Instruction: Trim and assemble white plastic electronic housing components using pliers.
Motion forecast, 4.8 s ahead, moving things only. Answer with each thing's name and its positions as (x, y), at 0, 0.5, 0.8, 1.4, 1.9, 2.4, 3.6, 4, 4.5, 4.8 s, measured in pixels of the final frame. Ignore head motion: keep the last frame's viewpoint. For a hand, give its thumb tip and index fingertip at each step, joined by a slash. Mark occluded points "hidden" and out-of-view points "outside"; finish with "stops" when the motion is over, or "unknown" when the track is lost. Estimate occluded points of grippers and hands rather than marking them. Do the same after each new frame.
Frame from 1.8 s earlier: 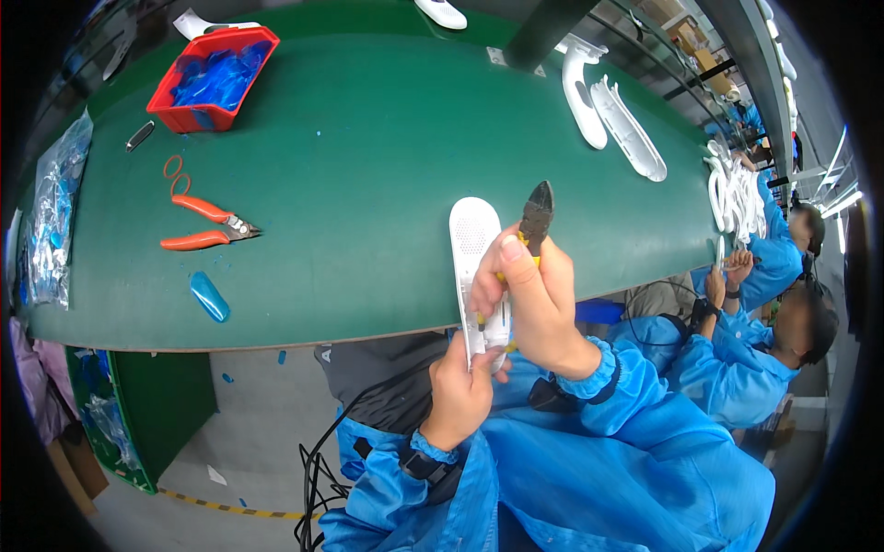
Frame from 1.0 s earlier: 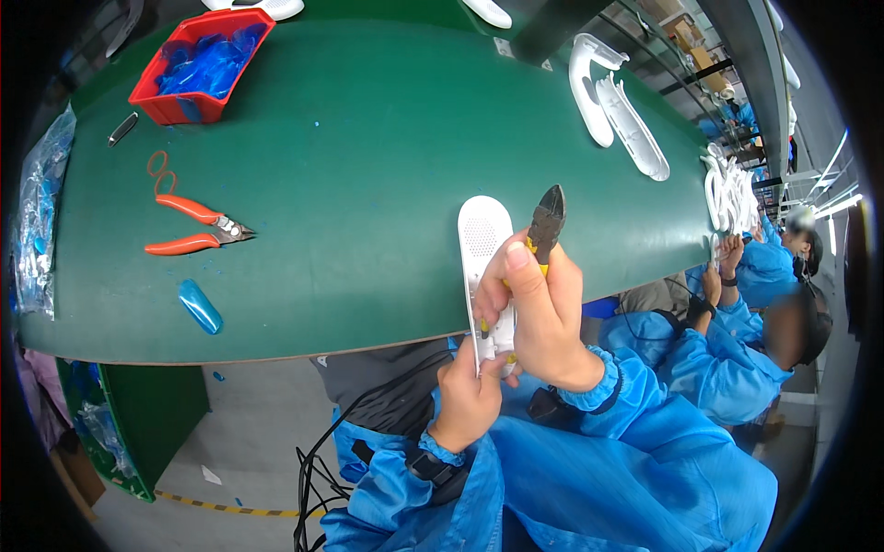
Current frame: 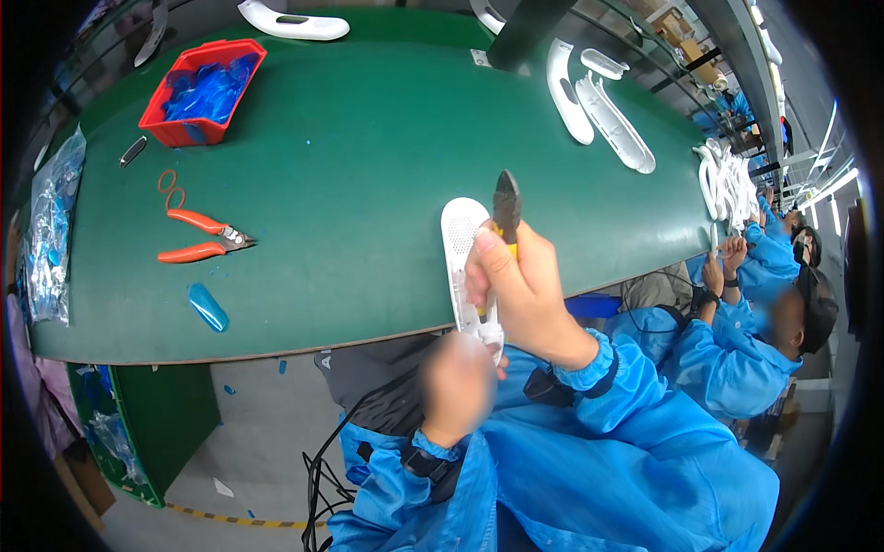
yellow-handled cutting pliers: (507, 229) (520, 231) (519, 230) (520, 246) (445, 83) hidden (538, 236) (580, 191) (490, 222) (479, 222)
white plastic housing shell: (470, 280) (471, 280) (471, 280) (468, 281) (372, 80) (281, 20) outside stops
white plastic housing shell: (293, 23) (293, 23) (293, 23) (293, 23) (293, 23) (293, 23) (403, 219) (442, 324) (468, 319) (462, 318)
left hand: (486, 343)/(489, 332) (488, 341)/(491, 333) (488, 341)/(491, 334) (485, 345)/(487, 326) (420, 287)/(359, 220) (349, 266)/(339, 236) (344, 245)/(413, 215) (404, 332)/(465, 305) (426, 324)/(493, 326) (431, 325)/(497, 331)
right hand: (480, 233)/(473, 249) (496, 233)/(484, 244) (494, 233)/(485, 247) (499, 250)/(491, 257) (439, 102)/(458, 91) (305, 13)/(311, 4) (498, 263)/(488, 220) (570, 188)/(537, 197) (475, 223)/(463, 251) (463, 223)/(458, 254)

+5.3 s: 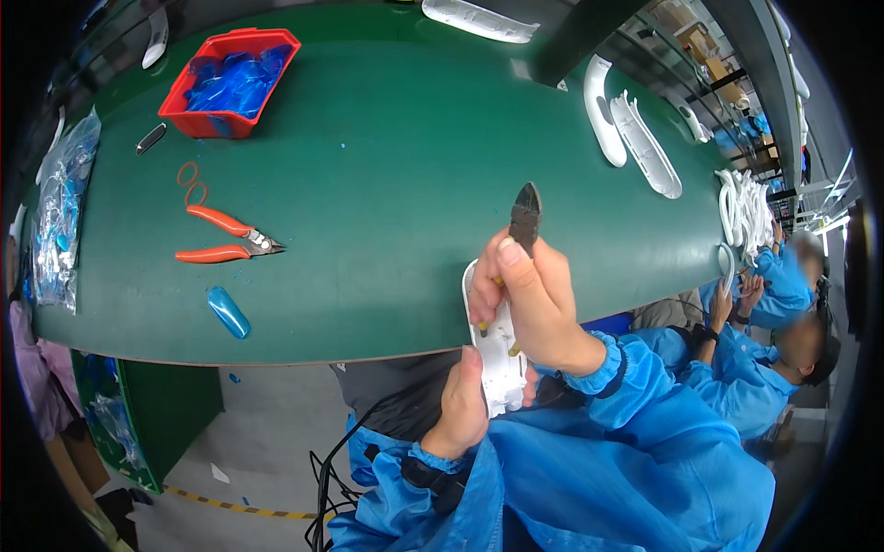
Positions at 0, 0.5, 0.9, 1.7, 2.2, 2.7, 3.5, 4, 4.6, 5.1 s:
yellow-handled cutting pliers: (521, 240) (525, 243) (525, 243) (524, 233) (533, 225) (551, 249) (540, 255) (553, 230) (539, 257) (501, 260)
white plastic housing shell: (495, 339) (494, 340) (493, 338) (496, 339) (495, 334) (485, 293) (484, 293) (487, 290) (485, 294) (476, 295)
left hand: (462, 343)/(522, 354) (461, 346)/(524, 357) (461, 343)/(524, 355) (464, 349)/(523, 357) (509, 401)/(508, 367) (498, 359)/(505, 353) stops
right hand: (511, 240)/(499, 271) (508, 246)/(496, 273) (506, 240)/(495, 267) (507, 235)/(500, 264) (514, 221)/(503, 245) (532, 249)/(517, 270) (516, 260)/(504, 267) (532, 239)/(517, 257) (518, 258)/(508, 274) (480, 261)/(487, 259)

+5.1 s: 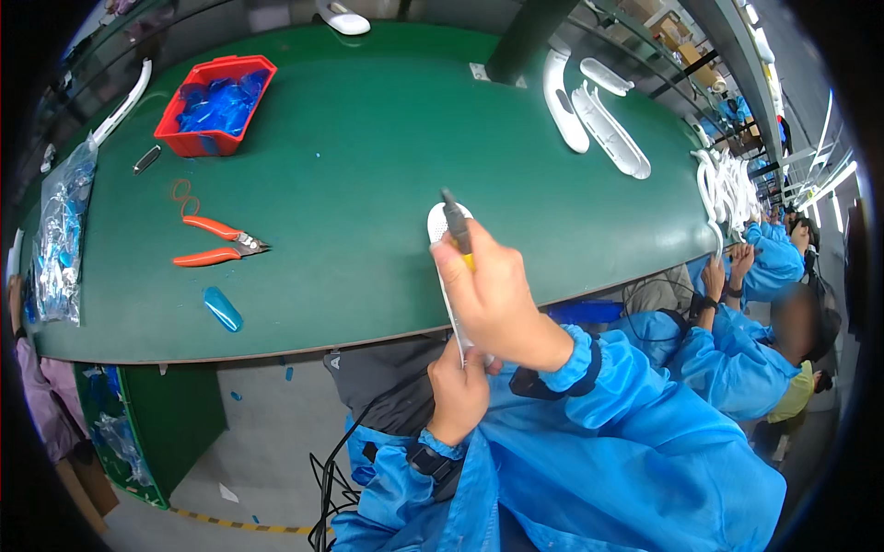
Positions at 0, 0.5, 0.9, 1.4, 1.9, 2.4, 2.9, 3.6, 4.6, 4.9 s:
yellow-handled cutting pliers: (461, 241) (510, 197) (358, 1) outside outside (469, 162) (502, 223) (478, 223) (493, 210) (486, 214)
white plastic housing shell: (453, 286) (443, 218) (352, 20) (400, 47) stops
white plastic housing shell: (341, 18) (341, 18) (341, 18) outside outside (469, 307) (468, 320) stops
left hand: (477, 339)/(484, 335) (494, 333)/(461, 284) (364, 283)/(348, 249) (363, 288)/(358, 264) (340, 282)/(327, 252) (424, 323)/(495, 318) (435, 336)/(499, 333) (437, 342)/(502, 348) stops
right hand: (441, 243)/(450, 242) (476, 229)/(485, 194) (367, 20)/(368, 7) (416, 34)/(436, 20) outside (456, 185)/(456, 185) (492, 222)/(475, 249) (460, 225)/(456, 254) (475, 213)/(469, 249) (470, 215)/(467, 247)

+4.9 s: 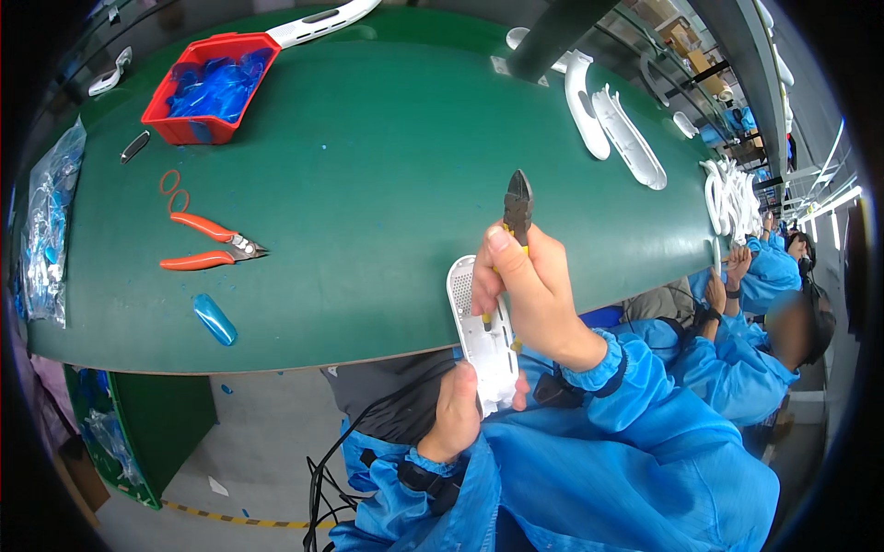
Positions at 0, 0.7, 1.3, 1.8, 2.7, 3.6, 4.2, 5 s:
yellow-handled cutting pliers: (515, 229) (520, 218) (529, 257) (529, 254) (526, 250) (512, 242) (524, 181) outside
white plastic housing shell: (483, 337) (484, 334) (475, 294) (475, 293) (474, 296) (477, 294) (429, 202) (518, 33)
white plastic housing shell: (109, 76) (109, 76) (109, 76) (109, 76) (109, 76) (109, 76) (109, 76) (301, 6)
left hand: (455, 360)/(514, 359) (503, 397)/(500, 361) (491, 357)/(494, 349) (494, 361)/(495, 347) (490, 355)/(493, 341) (493, 359)/(499, 342) (523, 326)/(457, 246) (366, 301)/(360, 275)
right hand: (498, 229)/(491, 262) (502, 216)/(493, 249) (510, 262)/(502, 285) (504, 262)/(495, 278) (507, 247)/(496, 282) (485, 244)/(481, 264) (483, 228)/(482, 175) outside

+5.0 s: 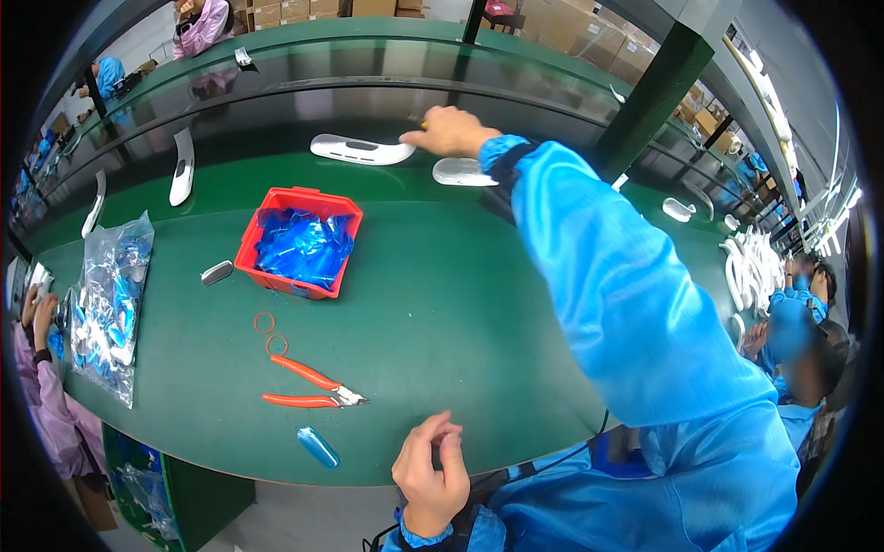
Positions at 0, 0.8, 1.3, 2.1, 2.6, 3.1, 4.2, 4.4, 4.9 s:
yellow-handled cutting pliers: (424, 126) (513, 241) (589, 362) (536, 391) (533, 394) (545, 383) (569, 372) (552, 400) (545, 400)
white plastic housing shell: (363, 149) (489, 423) (519, 464) (524, 460) (520, 462) (523, 456) (513, 421) stops
left hand: (446, 433)/(442, 414) (425, 423)/(478, 392) (482, 468)/(540, 454) (485, 457)/(547, 463) (484, 459)/(548, 459) (491, 459)/(548, 460) (530, 473)/(531, 460) stops
right hand: (407, 142)/(431, 128) (535, 467)/(522, 462) (593, 361)/(569, 369) (528, 392)/(514, 415) (518, 404)/(507, 408) (534, 386)/(529, 405) (556, 371)/(545, 389) (542, 406)/(534, 421) (525, 411)/(519, 415)

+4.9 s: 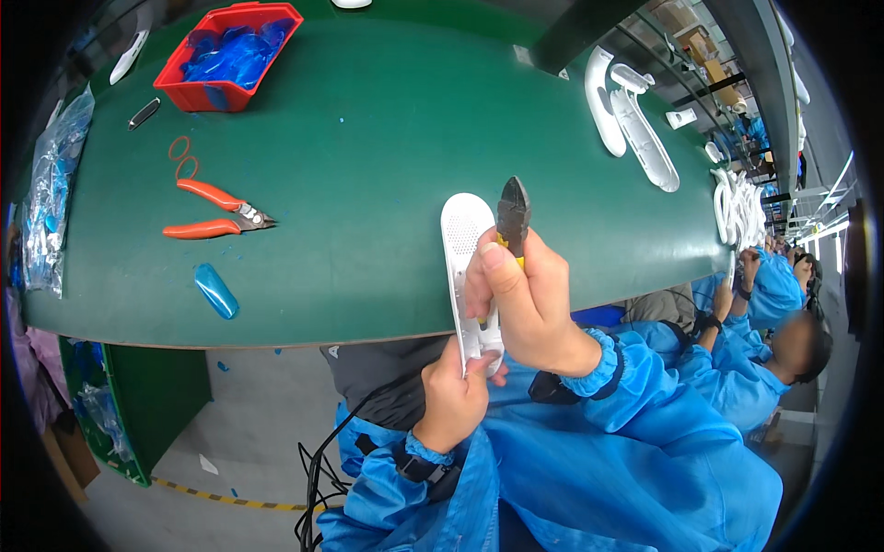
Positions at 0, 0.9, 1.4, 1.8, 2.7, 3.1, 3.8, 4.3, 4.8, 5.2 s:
yellow-handled cutting pliers: (511, 239) (511, 230) (517, 226) (547, 187) outside outside (503, 174) (545, 229) (524, 229) (490, 230)
white plastic housing shell: (471, 280) (468, 281) (470, 283) (459, 197) outside stops
white plastic housing shell: (351, 3) (351, 3) (351, 3) (351, 3) outside outside (506, 321) (501, 325) (500, 329) (496, 344)
left hand: (484, 347)/(487, 336) (489, 345)/(494, 329) (490, 346)/(497, 332) (517, 332)/(473, 268) (388, 270)/(382, 248) (374, 262)/(369, 241) (473, 334)/(522, 325) (463, 330)/(518, 334) (465, 332)/(522, 339) (468, 335)/(524, 343)
right hand: (483, 248)/(474, 259) (489, 229)/(482, 253) (499, 231)/(489, 245) (507, 216)/(515, 181) outside outside (497, 199)/(496, 193) (535, 227)/(512, 251) (511, 229)/(495, 250) (468, 238)/(479, 248)

